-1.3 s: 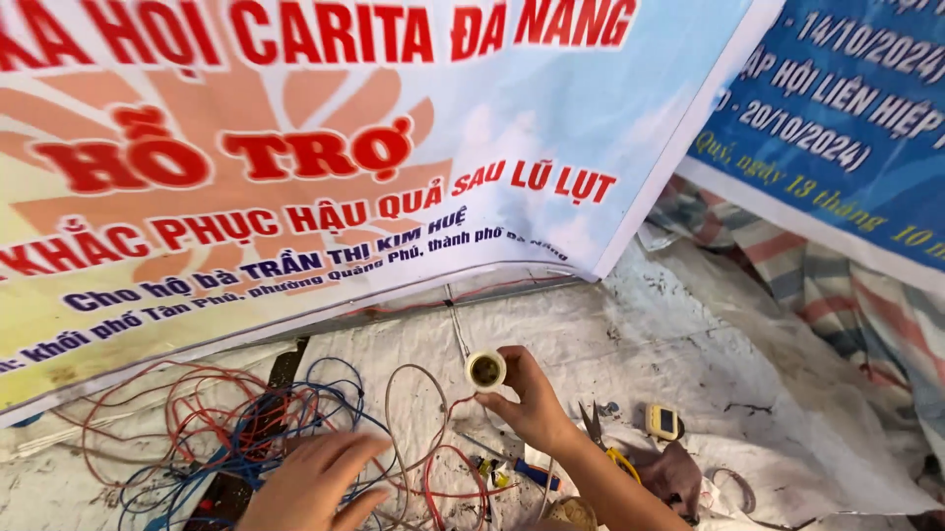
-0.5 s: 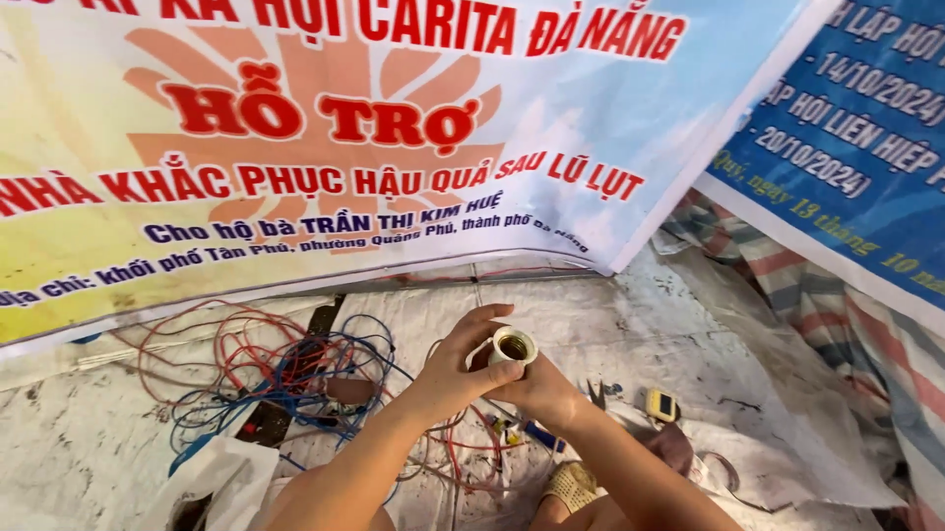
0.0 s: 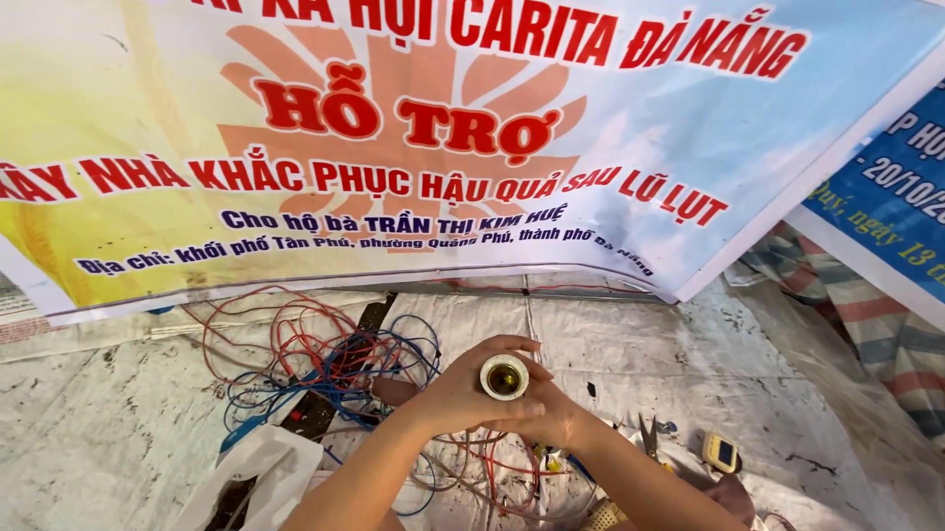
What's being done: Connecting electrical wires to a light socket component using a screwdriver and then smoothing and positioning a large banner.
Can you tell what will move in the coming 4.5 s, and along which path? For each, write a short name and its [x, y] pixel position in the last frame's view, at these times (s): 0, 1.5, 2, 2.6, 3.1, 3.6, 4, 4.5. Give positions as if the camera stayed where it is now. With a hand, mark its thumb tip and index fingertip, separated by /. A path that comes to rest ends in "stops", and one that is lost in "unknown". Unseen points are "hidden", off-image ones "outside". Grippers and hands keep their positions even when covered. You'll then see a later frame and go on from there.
white light socket with red wire: [503, 378] [585, 373] [556, 413] [551, 409] [536, 384] [548, 382] [578, 373] [573, 394]
left hand: [536, 414]/[537, 369] [413, 450]/[392, 424] [397, 387]/[383, 372] [386, 404]/[374, 388] [479, 423]/[499, 353] [554, 389]/[545, 365] [599, 371]/[557, 363] [573, 425]/[575, 370]
right hand: [495, 407]/[517, 368] [575, 401]/[585, 383] [558, 431]/[565, 414] [561, 430]/[559, 404] [540, 407]/[537, 377] [546, 413]/[531, 385] [547, 442]/[532, 406] [537, 420]/[525, 378]

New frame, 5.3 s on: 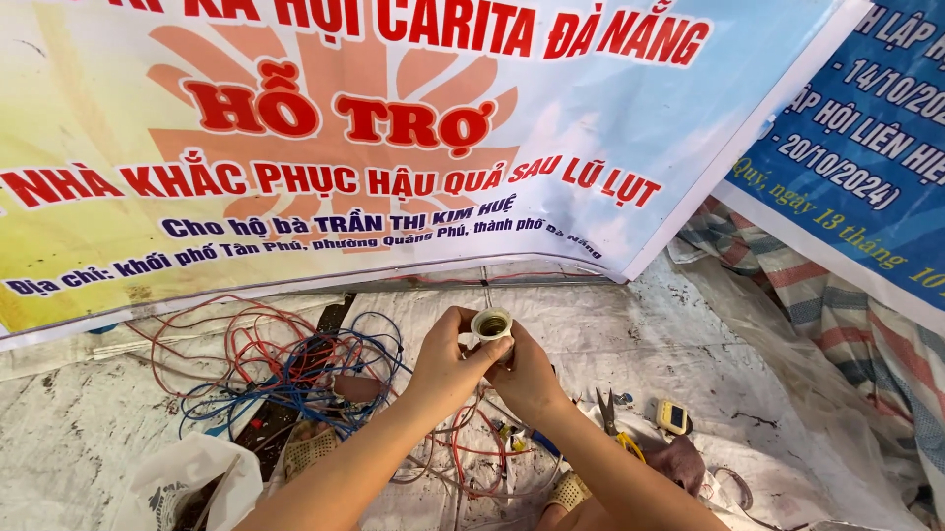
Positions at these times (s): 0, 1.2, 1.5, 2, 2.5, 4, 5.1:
white light socket with red wire: [492, 327] [489, 316] [491, 316] [503, 327] [506, 330] [475, 319] [464, 305]
small round socket cap: hidden hidden hidden [503, 353] hidden [486, 347] [487, 374]
left hand: [507, 340]/[487, 326] [496, 331]/[490, 306] [499, 332]/[494, 307] [499, 336]/[504, 313] [515, 351]/[500, 301] [478, 333]/[473, 306] [469, 316]/[461, 290]
right hand: [478, 362]/[486, 335] [485, 356]/[494, 325] [484, 358]/[500, 324] [493, 371]/[492, 348] [479, 373]/[501, 332] [488, 355]/[489, 325] [476, 358]/[475, 314]

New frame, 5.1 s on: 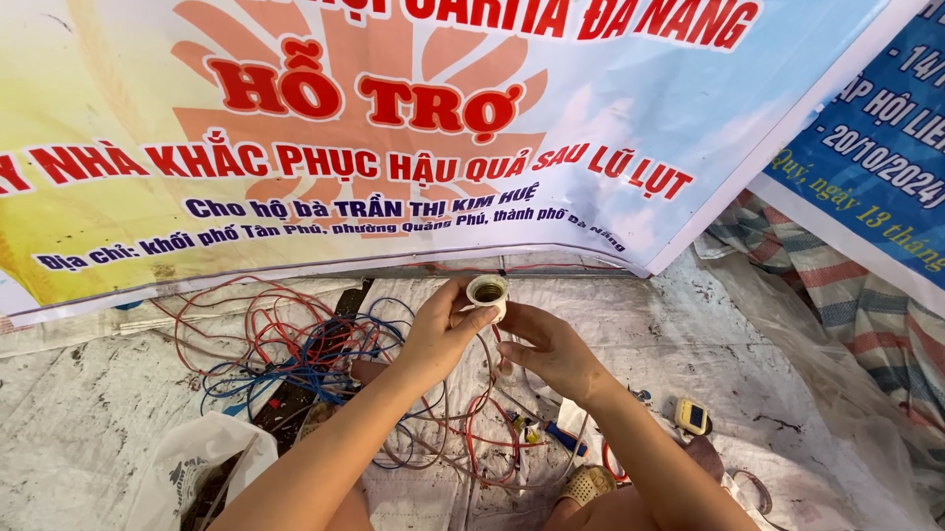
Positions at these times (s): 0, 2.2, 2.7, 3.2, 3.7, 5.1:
white light socket with red wire: [487, 296] hidden hidden hidden [388, 364] [305, 374]
blue and orange screwdriver: [549, 428] [549, 428] [554, 439] [548, 430] [594, 373] [432, 486]
small round socket cap: [505, 367] [386, 477] stops
right hand: [498, 350]/[498, 306] [622, 496]/[639, 491] [554, 460]/[557, 458] [550, 452]/[550, 444] [578, 391]/[585, 376] outside/[489, 470]

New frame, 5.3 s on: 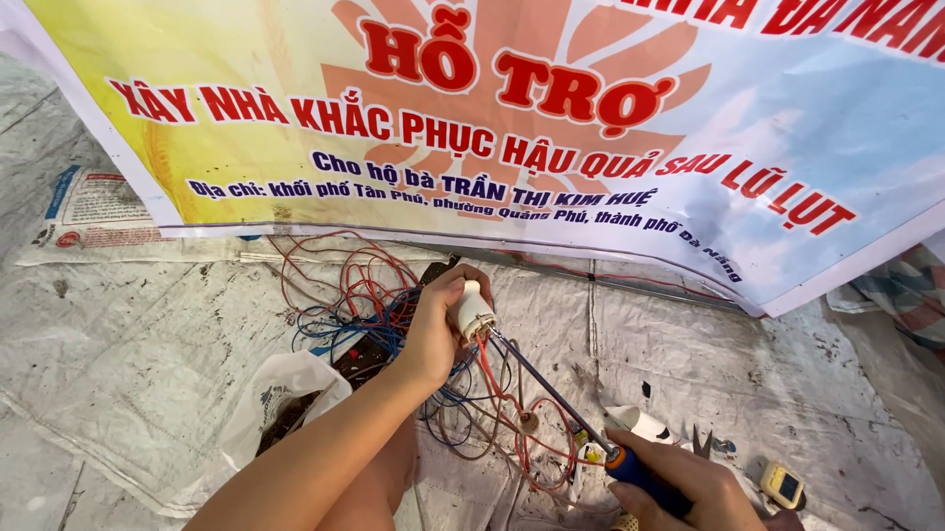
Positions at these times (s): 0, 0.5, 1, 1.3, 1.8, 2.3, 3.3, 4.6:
blue and orange screwdriver: [592, 434] [596, 433] [596, 432] [597, 428] [593, 421] [591, 419] [589, 409] [593, 422]
left hand: [457, 288]/[485, 293] [458, 289]/[483, 297] [458, 290]/[482, 297] [474, 282]/[482, 295] [474, 288]/[480, 294] [472, 284]/[480, 293] [472, 280]/[479, 285] [477, 276]/[483, 284]
right hand: [624, 499]/[611, 439] [623, 496]/[614, 438] [622, 495]/[617, 435] [621, 493]/[636, 420] [626, 471]/[630, 418] [602, 488]/[626, 413] [602, 460]/[610, 428] [615, 462]/[613, 392]

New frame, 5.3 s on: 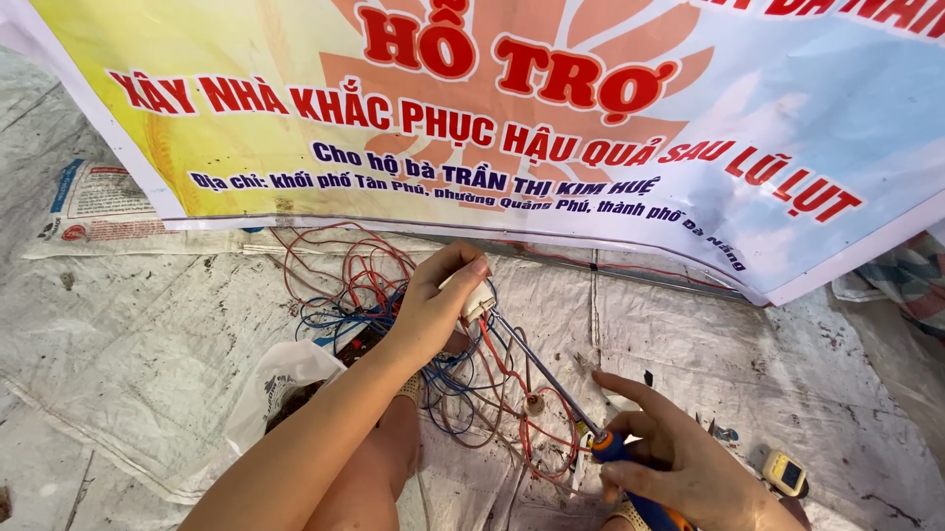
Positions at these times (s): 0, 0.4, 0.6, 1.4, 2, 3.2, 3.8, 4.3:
blue and orange screwdriver: [591, 426] [595, 424] [594, 424] [593, 412] [564, 409] [562, 401] [566, 395] [567, 403]
left hand: [479, 268]/[486, 274] [476, 262]/[485, 268] [479, 265]/[487, 270] [456, 245]/[477, 265] [457, 243]/[474, 264] [477, 257]/[482, 272] stops
right hand: [611, 476]/[594, 380] [624, 461]/[592, 378] [605, 478]/[595, 383] [617, 456]/[599, 414] [588, 459]/[576, 409] [570, 455]/[588, 392] [587, 419]/[581, 353] [584, 450]/[592, 399]

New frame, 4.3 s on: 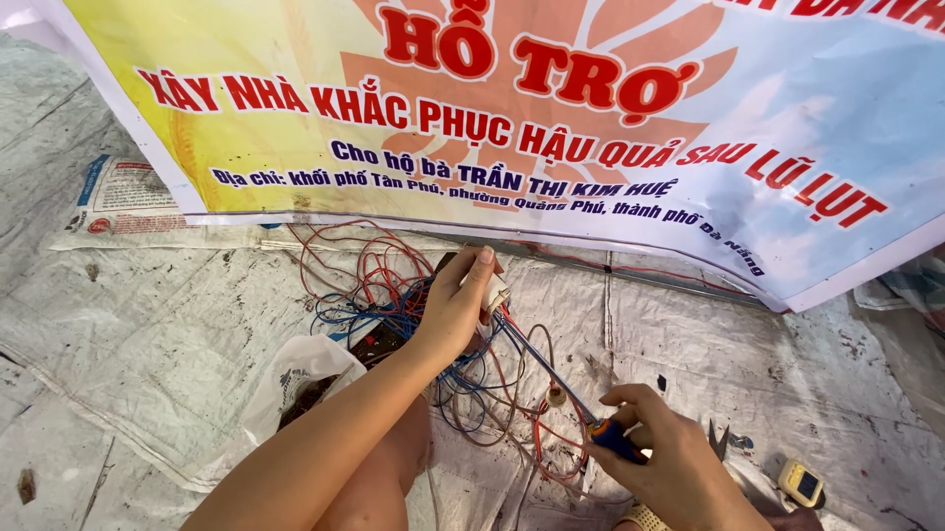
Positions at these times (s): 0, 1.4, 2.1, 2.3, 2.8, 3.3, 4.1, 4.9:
right hand: [597, 454]/[606, 403] [592, 468]/[624, 364] [607, 442]/[624, 353] [598, 457]/[623, 360] [620, 422]/[612, 368] [609, 442]/[608, 377] [601, 444]/[613, 365] [588, 464]/[598, 379]

